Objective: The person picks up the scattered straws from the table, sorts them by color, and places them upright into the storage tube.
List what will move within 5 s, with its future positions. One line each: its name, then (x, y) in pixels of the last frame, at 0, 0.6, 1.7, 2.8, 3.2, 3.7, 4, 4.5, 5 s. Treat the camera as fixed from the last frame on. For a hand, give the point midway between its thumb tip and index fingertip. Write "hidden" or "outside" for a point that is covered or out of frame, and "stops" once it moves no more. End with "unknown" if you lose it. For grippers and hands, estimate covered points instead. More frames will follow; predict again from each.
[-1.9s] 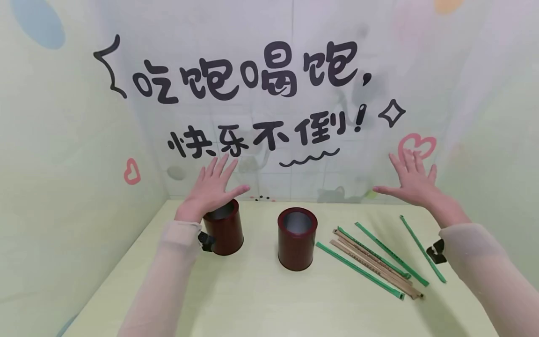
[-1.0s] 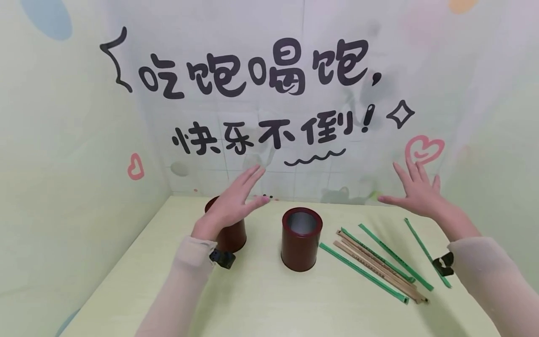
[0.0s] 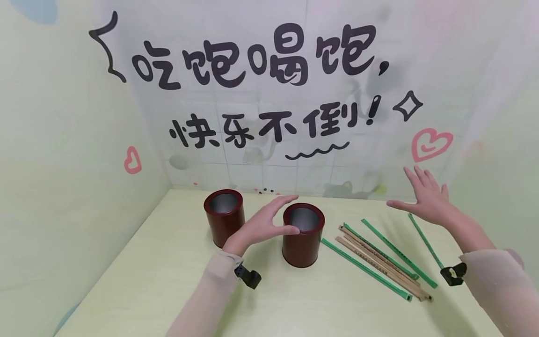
green wrapped straw: (431, 248) (431, 248) (431, 248) (431, 248) (426, 231) (405, 208) (390, 200) (365, 190) (344, 182)
right hand: (389, 183) (394, 190) (429, 228) (423, 252) (418, 235) (397, 217) (382, 211) (356, 205) (333, 198)

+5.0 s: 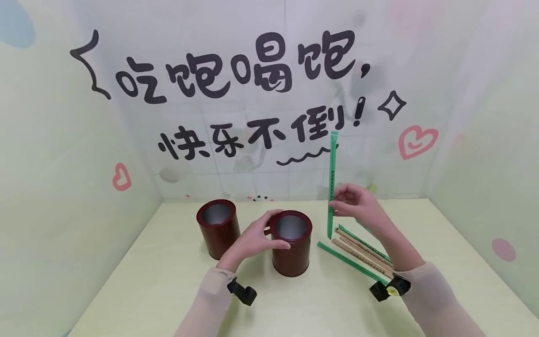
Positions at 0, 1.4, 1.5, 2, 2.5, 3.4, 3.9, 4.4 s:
green wrapped straw: (333, 184) (307, 223) (307, 223) (296, 223) stops
green wrapped straw: (395, 250) (395, 250) (395, 250) (395, 250) (395, 250) (395, 250) (396, 251) (395, 234)
right hand: (323, 201) (305, 206) (311, 205) (344, 203) (381, 216) (392, 248) (391, 252) (390, 238)

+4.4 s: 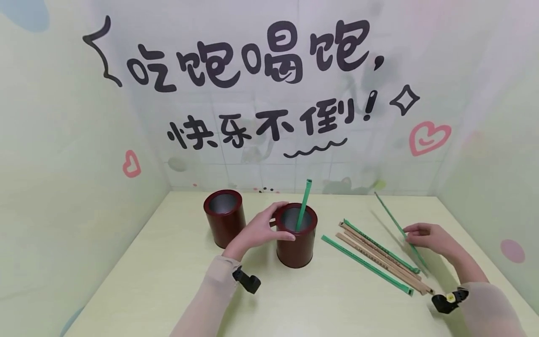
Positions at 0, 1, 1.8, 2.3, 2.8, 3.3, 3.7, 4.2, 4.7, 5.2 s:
green wrapped straw: (402, 231) (395, 190) (373, 181) (351, 180) (327, 186) (309, 218) stops
right hand: (396, 235) (383, 207) (352, 197) (328, 195) (308, 203) (303, 208) (313, 206) (331, 207) (352, 210) (364, 221)

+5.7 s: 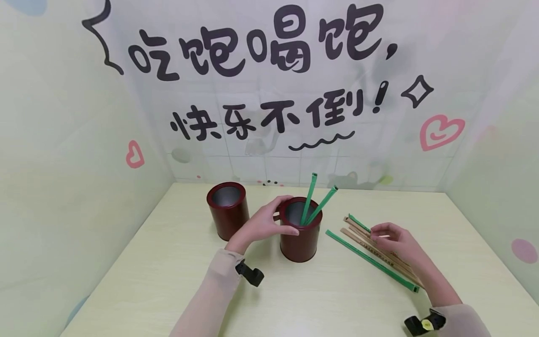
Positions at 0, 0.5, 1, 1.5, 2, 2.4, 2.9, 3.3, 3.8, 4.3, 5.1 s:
green wrapped straw: (372, 260) (372, 261) (371, 268) (369, 251) (365, 231) (360, 214) (354, 190) (347, 179) (318, 211) (322, 204) (322, 204)
right hand: (364, 234) (357, 252) (357, 261) (356, 247) (355, 229) (351, 214) (341, 195) (333, 186) (311, 198) (339, 196) (390, 210)

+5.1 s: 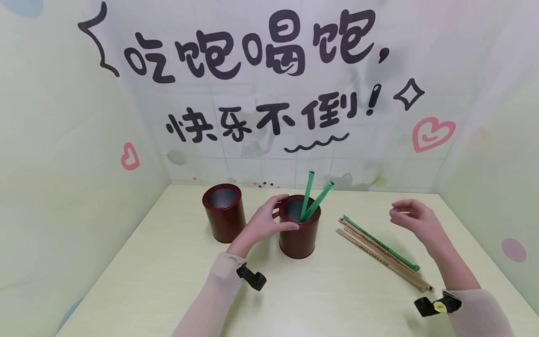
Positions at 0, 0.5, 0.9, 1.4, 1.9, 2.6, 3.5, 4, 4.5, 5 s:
green wrapped straw: (381, 243) (381, 243) (381, 243) (382, 243) (389, 235) (389, 191) (361, 166) (339, 167) (327, 169) (319, 203)
right hand: (384, 210) (387, 227) (387, 244) (385, 251) (388, 245) (380, 213) (339, 190) (318, 188) (309, 192) (312, 191)

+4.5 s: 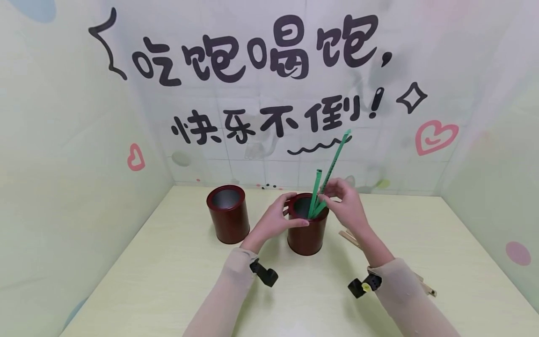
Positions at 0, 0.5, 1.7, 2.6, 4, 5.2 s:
green wrapped straw: (331, 170) (322, 203) stops
brown paper-wrapped straw: (387, 255) (387, 255) (387, 255) (387, 255) (387, 255) (393, 208)
dark red storage tube: (229, 215) (229, 215) (229, 215) (233, 215) (256, 226) (257, 227)
left hand: (294, 206) (294, 205) (223, 183) (220, 196) (246, 210) (248, 211)
right hand: (313, 193) (316, 192) (382, 202) (398, 221) (385, 254) (384, 226)

